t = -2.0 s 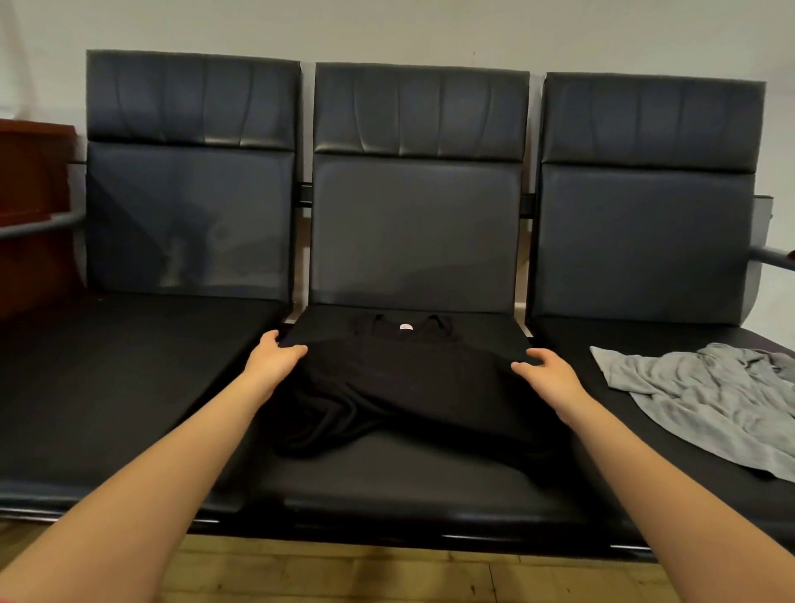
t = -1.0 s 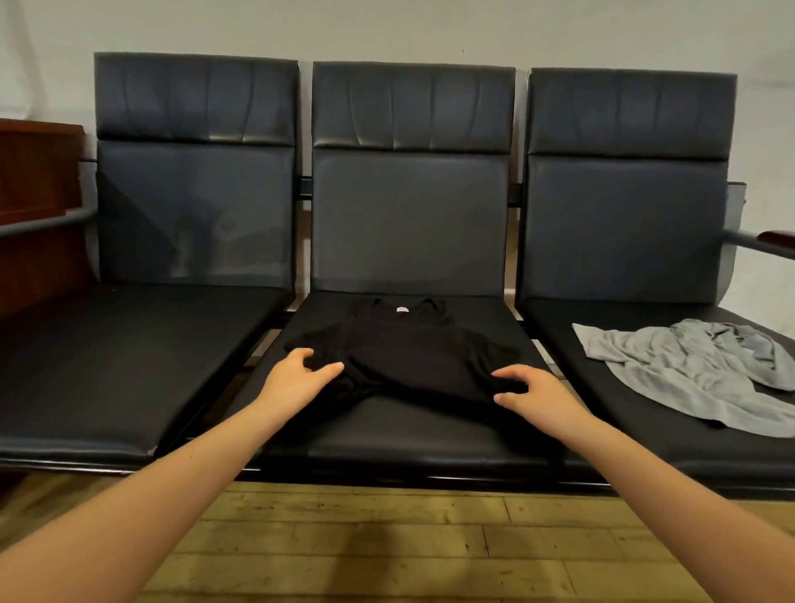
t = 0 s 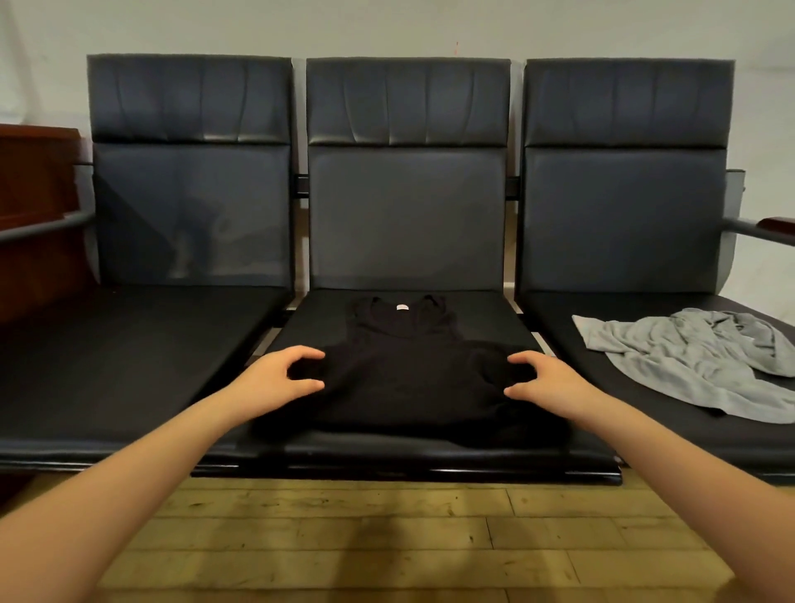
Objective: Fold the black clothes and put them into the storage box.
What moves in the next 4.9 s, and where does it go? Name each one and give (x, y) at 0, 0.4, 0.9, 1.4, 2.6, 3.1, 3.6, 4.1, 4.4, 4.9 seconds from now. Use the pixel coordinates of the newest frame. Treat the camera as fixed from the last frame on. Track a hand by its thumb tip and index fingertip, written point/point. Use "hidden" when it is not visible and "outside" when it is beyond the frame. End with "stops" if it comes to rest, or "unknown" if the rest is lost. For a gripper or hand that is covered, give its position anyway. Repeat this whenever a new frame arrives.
black tank top: (407, 379) (420, 387) (411, 428) (415, 440) (404, 388) (411, 358) (417, 417) (418, 425) (409, 415) (402, 377)
left hand: (324, 383)/(332, 359) (287, 300)/(310, 274) (317, 388)/(303, 393) (323, 360)/(305, 331) (358, 300)/(351, 288) (355, 241)/(357, 233) (349, 321)/(361, 305) (368, 328)/(370, 311) (359, 332)/(366, 322) (359, 292)/(351, 277)
right hand: (504, 391)/(505, 359) (546, 299)/(531, 275) (502, 379)/(517, 389) (483, 360)/(494, 356) (439, 294)/(449, 290) (447, 238)/(450, 237) (460, 329)/(455, 318) (455, 322)/(456, 309) (450, 333)/(445, 329) (433, 290)/(442, 277)

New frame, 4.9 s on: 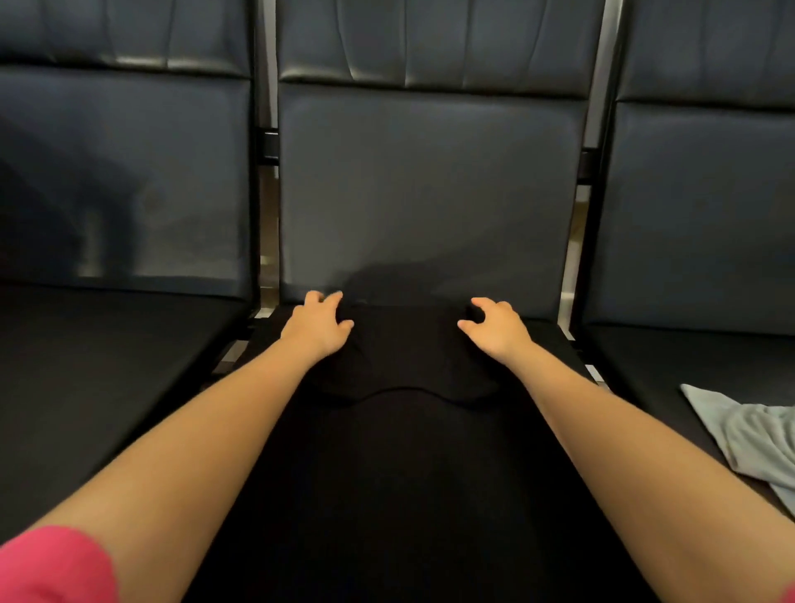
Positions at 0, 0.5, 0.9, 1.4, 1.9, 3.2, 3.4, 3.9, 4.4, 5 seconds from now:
black tank top: (407, 454) (410, 509) (425, 545) (410, 504) (411, 509) outside outside (419, 454) (408, 447) (401, 443)
left hand: (349, 318)/(338, 290) (342, 399)/(348, 353) outside outside outside/(418, 579) outside outside (225, 336)/(260, 317) (245, 354)/(248, 342) (211, 413)/(188, 384)
right hand: (461, 320)/(473, 297) (486, 418)/(484, 386) outside outside/(552, 591) (600, 542)/(588, 534) outside outside (625, 368)/(607, 352) (568, 385)/(567, 364) (584, 453)/(615, 430)

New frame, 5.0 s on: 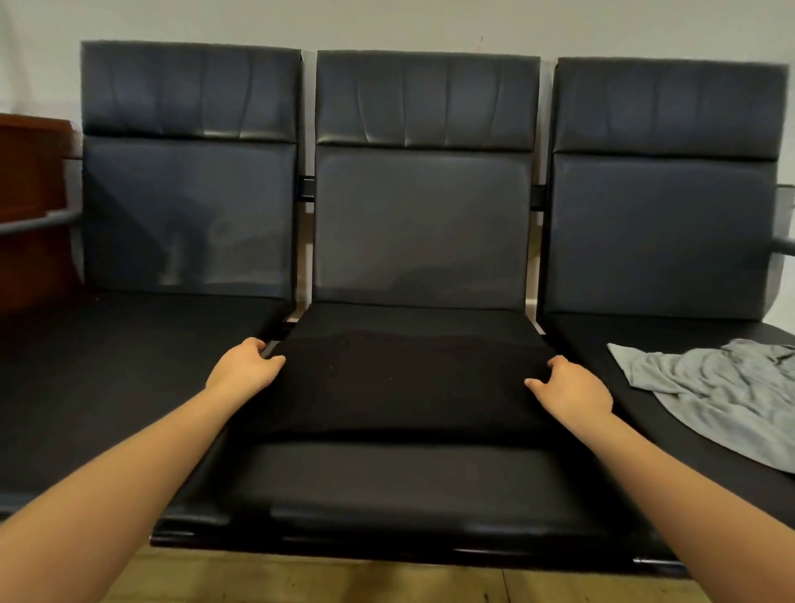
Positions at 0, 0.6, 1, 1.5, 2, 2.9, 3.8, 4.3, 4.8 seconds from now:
black tank top: (407, 385) (432, 386) (418, 388) (365, 396) (402, 393) (388, 392) (381, 386) (453, 408) (389, 412)
left hand: (281, 357)/(262, 342) (338, 359)/(338, 343) (373, 411)/(376, 385) (332, 395)/(340, 380) (402, 360)/(403, 340) (373, 327)/(357, 338) (383, 381)/(379, 358) (435, 371)/(443, 362) (349, 350)/(354, 362)
right hand: (529, 377)/(552, 365) (535, 380)/(544, 359) (531, 343)/(542, 326) (372, 362)/(368, 353) (457, 380)/(453, 372) (443, 370)/(452, 353) (415, 389)/(443, 349) (504, 354)/(515, 311) (381, 334)/(394, 318)

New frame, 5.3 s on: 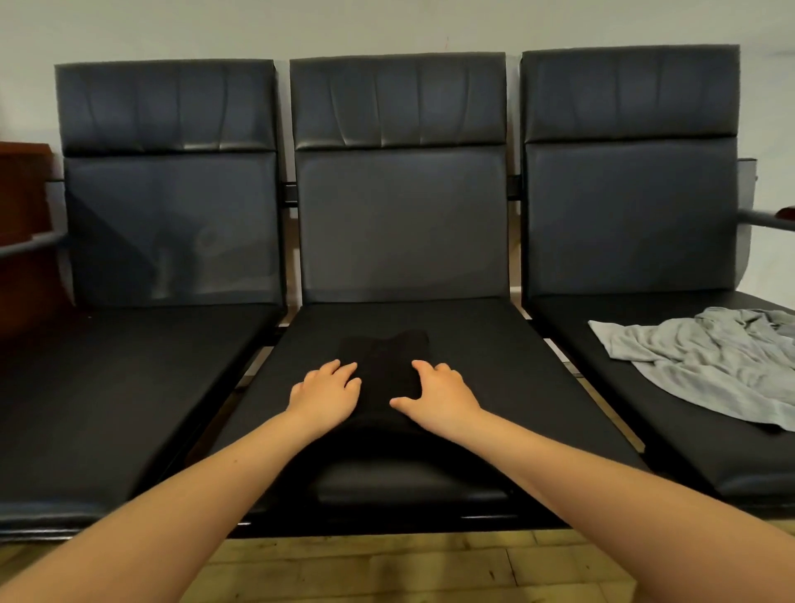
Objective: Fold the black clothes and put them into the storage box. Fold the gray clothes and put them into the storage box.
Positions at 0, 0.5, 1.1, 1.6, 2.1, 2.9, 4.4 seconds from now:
black tank top: (380, 392) (400, 437) (466, 422) (450, 422) (228, 344) outside hidden
left hand: (355, 373)/(352, 354) (372, 381)/(367, 346) (413, 387)/(382, 346) (398, 380)/(397, 346) (111, 291)/(108, 262) unknown
right hand: (390, 395)/(414, 356) (434, 420)/(406, 387) (500, 387)/(519, 361) (500, 384)/(501, 366) (299, 279)/(296, 256) outside (588, 341)/(579, 337)

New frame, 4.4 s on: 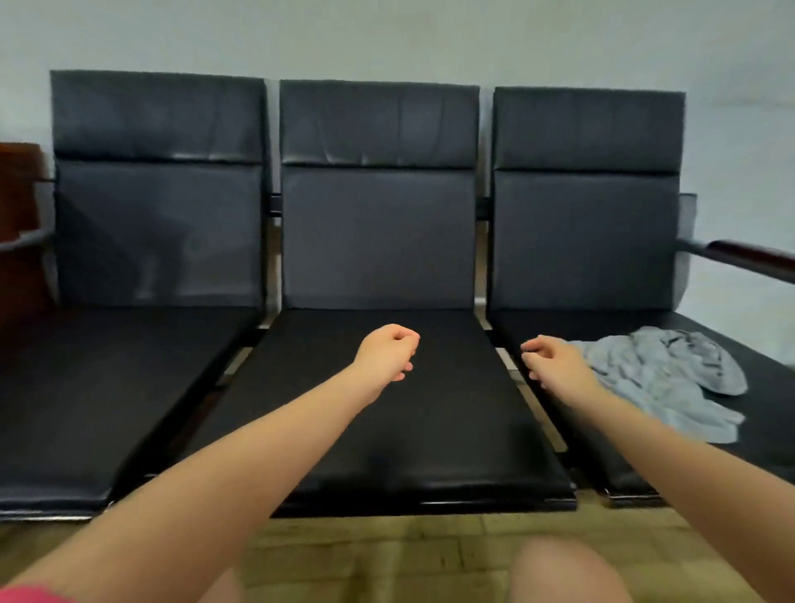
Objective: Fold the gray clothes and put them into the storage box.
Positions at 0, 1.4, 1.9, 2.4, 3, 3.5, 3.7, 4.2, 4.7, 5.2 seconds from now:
gray tank top: (658, 377) (488, 295) (324, 389) (354, 390) (353, 407) (357, 412) (352, 413) (367, 408) (343, 238) (368, 76)
left hand: (410, 336)/(420, 335) (427, 260)/(431, 256) (239, 366)/(249, 358) (368, 409)/(371, 391) (307, 349)/(319, 342) (372, 409)/(363, 392) (364, 436)/(340, 394) (328, 375)/(326, 346) (280, 77)/(284, 54) outside
right hand: (525, 356)/(520, 352) (548, 289)/(547, 281) (424, 366)/(418, 364) (486, 341)/(478, 343) (489, 374)/(485, 370) (493, 413)/(486, 408) (491, 440)/(490, 421) (514, 366)/(502, 358) (500, 112)/(481, 104) outside

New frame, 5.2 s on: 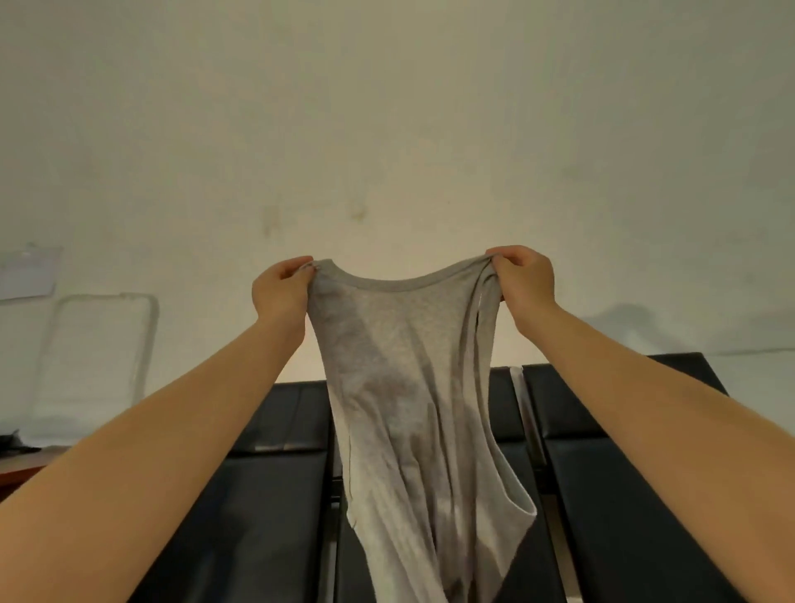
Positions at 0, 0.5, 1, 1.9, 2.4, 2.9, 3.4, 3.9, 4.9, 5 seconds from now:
gray tank top: (420, 454) outside outside outside outside outside outside outside outside outside
left hand: (310, 267)/(310, 258) (353, 446)/(359, 436) (362, 589)/(369, 588) outside outside outside outside outside outside outside
right hand: (498, 258)/(484, 251) (523, 445)/(510, 443) (514, 588)/(506, 591) outside outside outside outside outside outside outside

